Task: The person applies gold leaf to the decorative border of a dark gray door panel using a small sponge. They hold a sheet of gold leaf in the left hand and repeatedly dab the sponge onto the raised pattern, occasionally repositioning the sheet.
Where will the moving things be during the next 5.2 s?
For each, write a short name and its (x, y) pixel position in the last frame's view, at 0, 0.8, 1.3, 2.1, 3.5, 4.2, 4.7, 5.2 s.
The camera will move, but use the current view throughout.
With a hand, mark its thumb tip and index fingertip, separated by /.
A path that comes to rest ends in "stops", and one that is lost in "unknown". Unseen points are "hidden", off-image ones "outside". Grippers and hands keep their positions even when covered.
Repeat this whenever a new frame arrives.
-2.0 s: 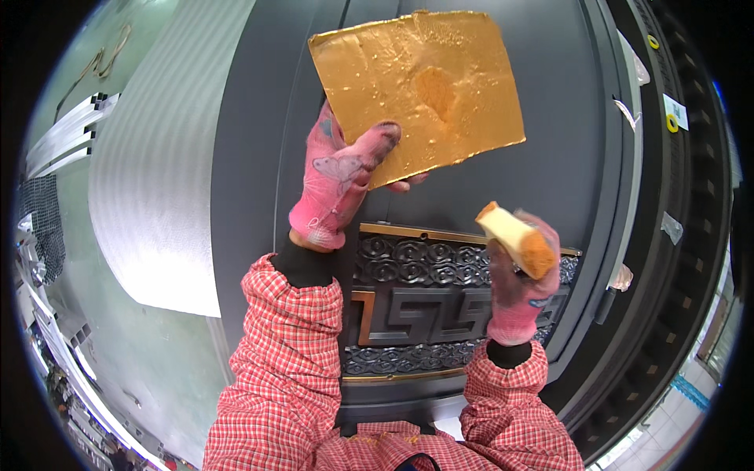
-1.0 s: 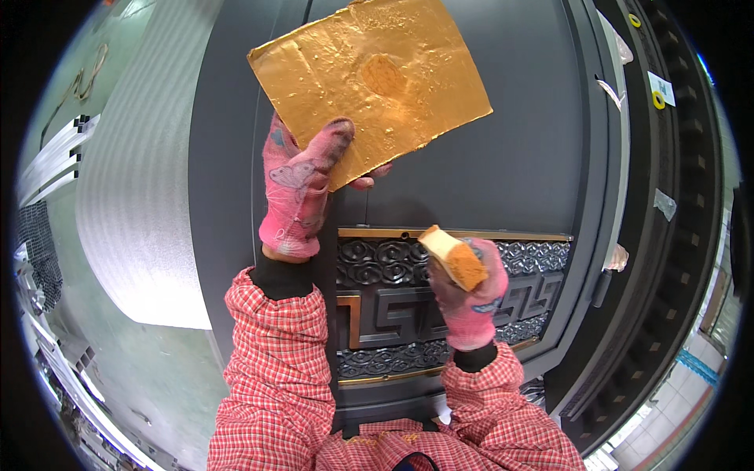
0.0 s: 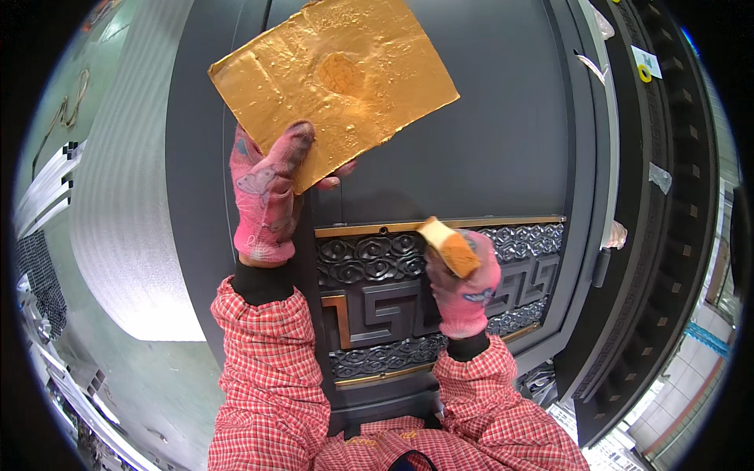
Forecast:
gold-coated cardboard sheet: (333, 85) (337, 86) (340, 89) (344, 91) (395, 123) (383, 112) (374, 107) (373, 107)
small gold-stained sponge: (449, 246) (505, 242) (480, 241) (523, 243) (520, 229) (548, 219) (529, 244) (506, 243)
left hand: (305, 122)/(293, 98) (305, 125)/(293, 100) (305, 126)/(293, 102) (307, 129)/(289, 106) (362, 154)/(351, 121) (348, 147)/(336, 117) (332, 142)/(314, 113) (333, 141)/(314, 113)
right hand: (434, 250)/(458, 238) (485, 244)/(507, 238) (466, 241)/(491, 230) (503, 242)/(526, 236) (494, 224)/(526, 213) (522, 223)/(542, 217) (504, 241)/(521, 242) (492, 243)/(513, 237)

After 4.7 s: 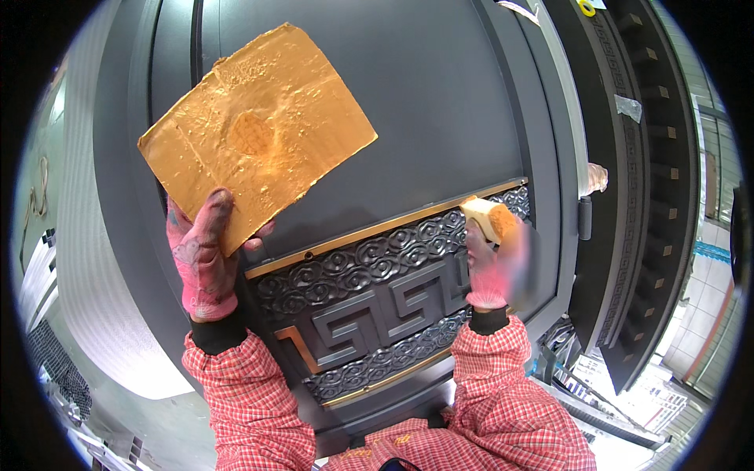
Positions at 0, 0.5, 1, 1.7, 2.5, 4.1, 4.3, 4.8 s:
small gold-stained sponge: (489, 220) (460, 226) (498, 212) (514, 208) (493, 207) (539, 200) (536, 193) (544, 196)
right hand: (460, 224)/(481, 219) (443, 231)/(467, 218) (480, 213)/(495, 207) (491, 207)/(508, 202) (482, 209)/(502, 199) (524, 202)/(538, 197) (526, 199)/(538, 193) (533, 196)/(544, 190)

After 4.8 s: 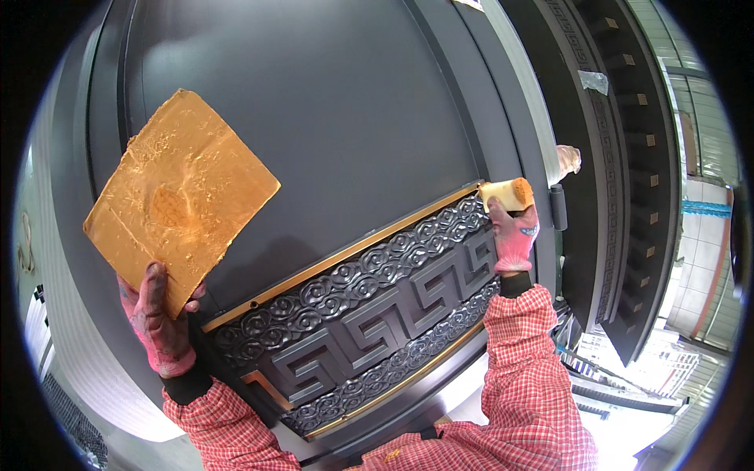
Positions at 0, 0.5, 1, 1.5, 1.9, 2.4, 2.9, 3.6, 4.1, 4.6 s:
gold-coated cardboard sheet: (180, 201) (182, 201) (180, 201) (179, 200) (180, 201) (181, 199) (180, 199) (179, 199) (172, 199) (162, 193)
small gold-stained sponge: (505, 195) (501, 196) (500, 190) (505, 196) (483, 208) (470, 212) (442, 224) (398, 247) (454, 233) (502, 318)
left hand: (150, 263)/(143, 240) (151, 263)/(142, 239) (150, 262)/(140, 239) (148, 263)/(140, 239) (149, 262)/(142, 242) (150, 260)/(142, 237) (152, 259)/(144, 235) (154, 260)/(145, 234) (148, 258)/(139, 229) (146, 251)/(138, 220)
right hand: (492, 198)/(504, 189) (488, 199)/(501, 188) (489, 195)/(501, 183) (493, 200)/(504, 190) (468, 217)/(484, 201) (457, 220)/(475, 203) (438, 229)/(455, 210) (392, 257)/(408, 232) (433, 248)/(459, 226) (486, 331)/(506, 310)

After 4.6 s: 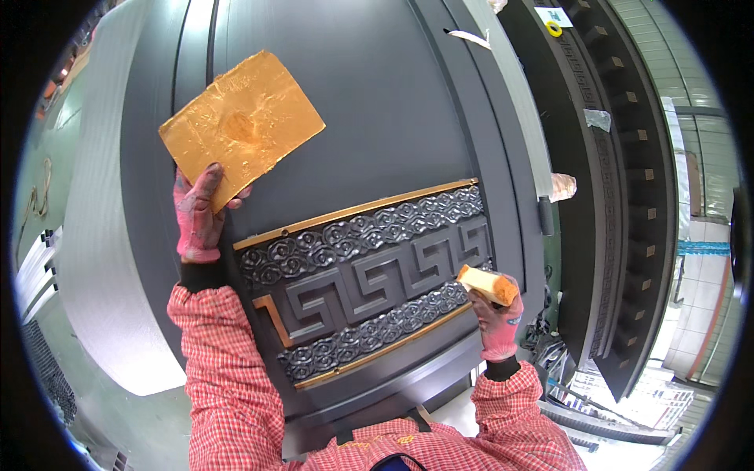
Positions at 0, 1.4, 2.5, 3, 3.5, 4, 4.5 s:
gold-coated cardboard sheet: (240, 130) (361, 449) (378, 462) (368, 458) outside outside (298, 468)
small gold-stained sponge: (487, 285) (506, 382) outside (425, 467) (302, 273) (275, 268) (280, 263)
left hand: (215, 165)/(210, 147) outside/(348, 467) outside/(354, 464) outside/(348, 462) outside outside outside
right hand: (473, 296)/(490, 278) (501, 395)/(505, 377) outside (428, 468)/(422, 468) (304, 291)/(299, 264) (283, 281)/(272, 257) (283, 279)/(275, 258)

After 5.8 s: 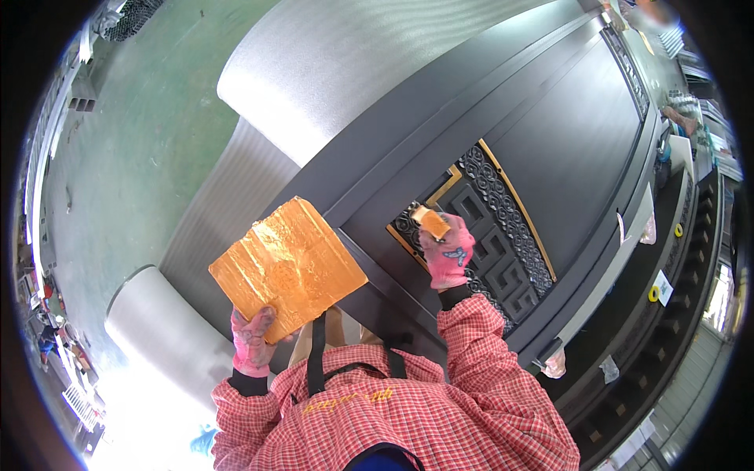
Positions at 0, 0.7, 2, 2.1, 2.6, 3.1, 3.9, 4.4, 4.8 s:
small gold-stained sponge: (430, 221) (418, 225) (414, 234) (431, 232) (483, 166) (487, 158) (477, 165) (477, 173) (493, 168)
right hand: (425, 230)/(436, 217) (413, 236)/(424, 220) (414, 240)/(421, 227) (423, 238)/(434, 224) (474, 174)/(486, 163) (475, 166)/(486, 155) (470, 173)/(483, 160) (473, 179)/(484, 167) (484, 171)/(499, 161)

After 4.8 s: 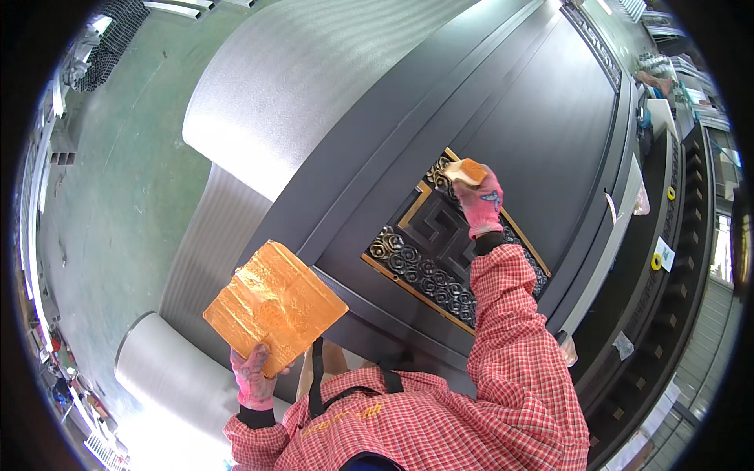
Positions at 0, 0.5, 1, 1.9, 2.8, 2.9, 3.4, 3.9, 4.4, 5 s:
gold-coated cardboard sheet: (275, 309) (274, 308) (278, 309) (454, 411) (535, 448) (536, 457) (503, 459) (506, 467) (518, 461) outside
small gold-stained sponge: (465, 172) (443, 166) (530, 219) (545, 454) (598, 380) (616, 366) (609, 323) (582, 439) (559, 454) (516, 278)
left hand: (259, 343)/(253, 325) (260, 343)/(250, 324) (259, 346)/(252, 318) (421, 448)/(419, 417) outside/(511, 465) outside outside outside (524, 469)/(504, 466) outside
right hand: (457, 177)/(470, 164) (444, 174)/(454, 157) (517, 223)/(531, 209) (539, 455)/(547, 448) (594, 385)/(599, 375) (608, 374)/(614, 364) (602, 337)/(604, 320) (578, 443)/(577, 438) (560, 446)/(557, 464) (515, 274)/(506, 281)

